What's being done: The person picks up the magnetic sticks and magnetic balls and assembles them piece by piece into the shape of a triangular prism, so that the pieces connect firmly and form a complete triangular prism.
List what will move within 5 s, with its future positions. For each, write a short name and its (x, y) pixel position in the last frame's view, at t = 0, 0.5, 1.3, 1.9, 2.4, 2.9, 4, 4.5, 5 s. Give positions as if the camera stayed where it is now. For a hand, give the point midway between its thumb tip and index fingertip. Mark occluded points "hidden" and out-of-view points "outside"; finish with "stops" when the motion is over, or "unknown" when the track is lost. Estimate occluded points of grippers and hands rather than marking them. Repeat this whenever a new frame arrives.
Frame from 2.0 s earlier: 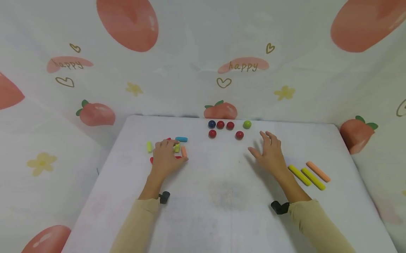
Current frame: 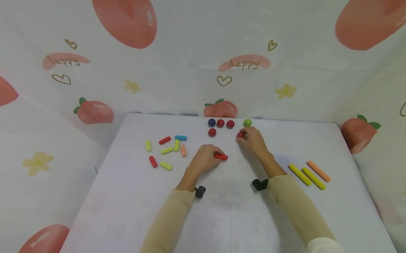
short red magnetic stick: (221, 157) (227, 159) stops
red magnetic ball: (240, 135) (240, 160) stops
red magnetic ball: (212, 132) (212, 132) (212, 132) (212, 132) (213, 136) (215, 156) (217, 161) stops
short orange magnetic stick: (183, 150) (183, 150) (183, 150) (183, 150) (183, 150) (183, 150) (183, 150) (184, 149) (194, 154)
left hand: (221, 159) (226, 162) (224, 159) (211, 131) (212, 136) (214, 158) (205, 155) (183, 148) (193, 153)
right hand: (238, 136) (239, 160) (237, 165) stops

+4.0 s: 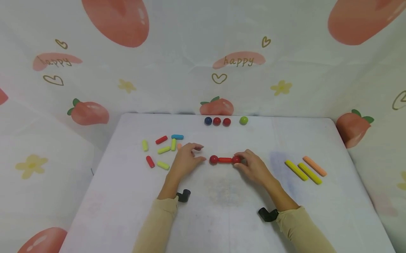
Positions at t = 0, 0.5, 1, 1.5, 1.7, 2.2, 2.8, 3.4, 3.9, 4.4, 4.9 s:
short orange magnetic stick: (180, 146) (180, 148) (190, 153) (209, 144) (213, 143) (217, 145) (215, 149) stops
red magnetic ball: (226, 122) (226, 122) (226, 122) (226, 122) (226, 122) (226, 122) (226, 122) (226, 122) (225, 123) (227, 131) (224, 138)
left hand: (202, 153) (180, 147) (190, 152) (208, 143) (213, 143) (217, 146) (213, 155) (212, 161) stops
right hand: (233, 162) (233, 162) (233, 163) (232, 162) (233, 162) (232, 162) (231, 163) (230, 138) (220, 125) (226, 132) (222, 139)

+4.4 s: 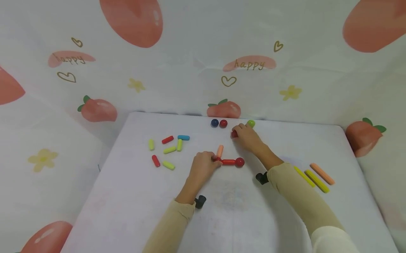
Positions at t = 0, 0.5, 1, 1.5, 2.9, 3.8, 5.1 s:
short red magnetic stick: (229, 162) (229, 162) (229, 162) (228, 163) (224, 146) stops
red magnetic ball: (239, 162) (239, 162) (239, 162) (238, 169) (219, 154) (219, 154) hidden
red magnetic ball: (217, 160) (217, 160) (218, 160) (218, 156) (229, 139) stops
short orange magnetic stick: (220, 150) (220, 150) (220, 150) (227, 151) (234, 147) stops
red magnetic ball: (234, 134) (230, 141) (227, 142) (235, 144) (241, 155) stops
short blue magnetic stick: (183, 137) (183, 137) (183, 137) (183, 137) hidden (192, 136) (231, 154)
left hand: (219, 164) (219, 163) (219, 163) (217, 155) (194, 141) (189, 137) (229, 155)
right hand: (233, 135) (228, 142) (226, 143) (231, 146) (240, 156) stops

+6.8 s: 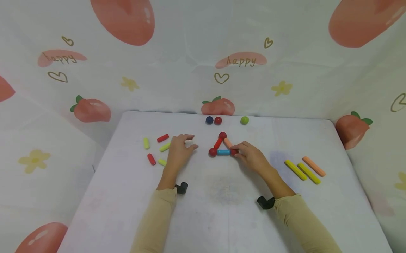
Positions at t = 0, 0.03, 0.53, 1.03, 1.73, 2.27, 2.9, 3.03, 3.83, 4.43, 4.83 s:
short lime magnetic stick: (179, 142) (179, 142) (180, 142) (193, 136) (212, 145) (212, 148) stops
green magnetic ball: (244, 120) (244, 120) (244, 120) (244, 120) (244, 120) (244, 120) (244, 120) (245, 121) (226, 133) (214, 141) (212, 142)
left hand: (194, 142) (191, 141) (178, 143) (193, 137) (211, 147) (213, 150) stops
right hand: (232, 153) (232, 153) (232, 153) (232, 153) (232, 152) (232, 153) (244, 124) (245, 120) (225, 133) (212, 142) (212, 143)

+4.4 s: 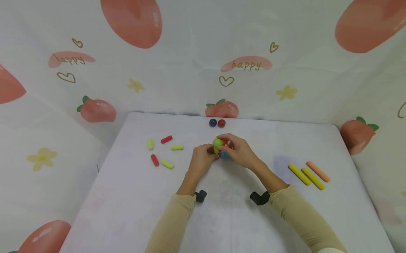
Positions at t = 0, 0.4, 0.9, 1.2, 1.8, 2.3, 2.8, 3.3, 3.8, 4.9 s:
short red magnetic stick: (224, 143) (224, 143) (225, 148) (230, 148) (237, 152) stops
red magnetic ball: (216, 154) (217, 154) (217, 155) (219, 150) (231, 144) stops
red magnetic ball: (228, 140) (230, 141) (231, 142) (240, 146) (243, 160) (242, 160) (242, 160) (242, 159) (242, 160) (246, 159)
short orange magnetic stick: (232, 148) (233, 150) (234, 152) (237, 156) (232, 160) stops
red magnetic ball: (237, 158) (237, 160) (237, 162) (234, 165) (221, 159) stops
short lime magnetic stick: (216, 150) (216, 151) (217, 150) (219, 146) (232, 139) stops
green magnetic ball: (218, 143) (216, 145) (217, 145) (220, 139) (233, 132) stops
short lime magnetic stick: (177, 148) (177, 148) (177, 148) (177, 148) (177, 148) (177, 148) (179, 147) (199, 141) (222, 156) (225, 156)
left hand: (216, 152) (216, 153) (215, 152) (214, 153) (221, 159) (190, 143) (177, 148) (198, 143) (221, 157) (209, 121)
right hand: (216, 144) (216, 145) (229, 142) (237, 146) (239, 161) (238, 161) (238, 161) (238, 161) (238, 161) (242, 160)

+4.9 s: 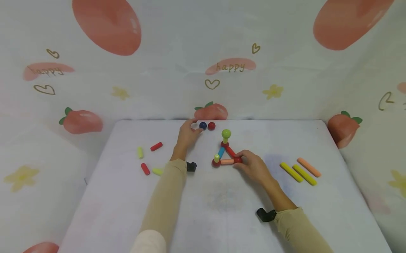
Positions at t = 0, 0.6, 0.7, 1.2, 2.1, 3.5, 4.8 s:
short red magnetic stick: (230, 152) (230, 152) (230, 152) (230, 152) (229, 147) (222, 148) (222, 148)
red magnetic ball: (225, 145) (225, 145) (225, 145) (225, 145) (219, 145) (214, 155) (215, 156)
red magnetic ball: (237, 160) (237, 160) (238, 159) (237, 161) (239, 151) (227, 142) (227, 142)
short orange magnetic stick: (227, 162) (227, 162) (227, 162) (227, 162) (232, 157) (231, 151) (231, 151)
red magnetic ball: (216, 163) (216, 163) (216, 163) (216, 163) (223, 164) (237, 161) (237, 161)
short lime magnetic stick: (225, 141) (225, 141) (225, 141) (225, 141) (219, 140) (215, 152) (215, 152)
green magnetic ball: (226, 134) (226, 134) (226, 134) (226, 134) (220, 133) (215, 145) (215, 145)
short lime magnetic stick: (216, 159) (216, 159) (216, 159) (216, 159) (224, 160) (238, 157) (238, 157)
dark blue magnetic ball: (203, 126) (199, 127) (201, 129) (214, 151) (225, 154) (240, 151) (240, 151)
long yellow magnetic stick: (291, 172) (291, 172) (291, 172) (291, 172) (291, 172) (291, 172) (251, 141)
left hand: (198, 124) (198, 126) (199, 129) (214, 151) (217, 144) (215, 157) (215, 157)
right hand: (234, 162) (233, 162) (232, 161) (232, 162) (239, 151) (255, 162) (248, 143)

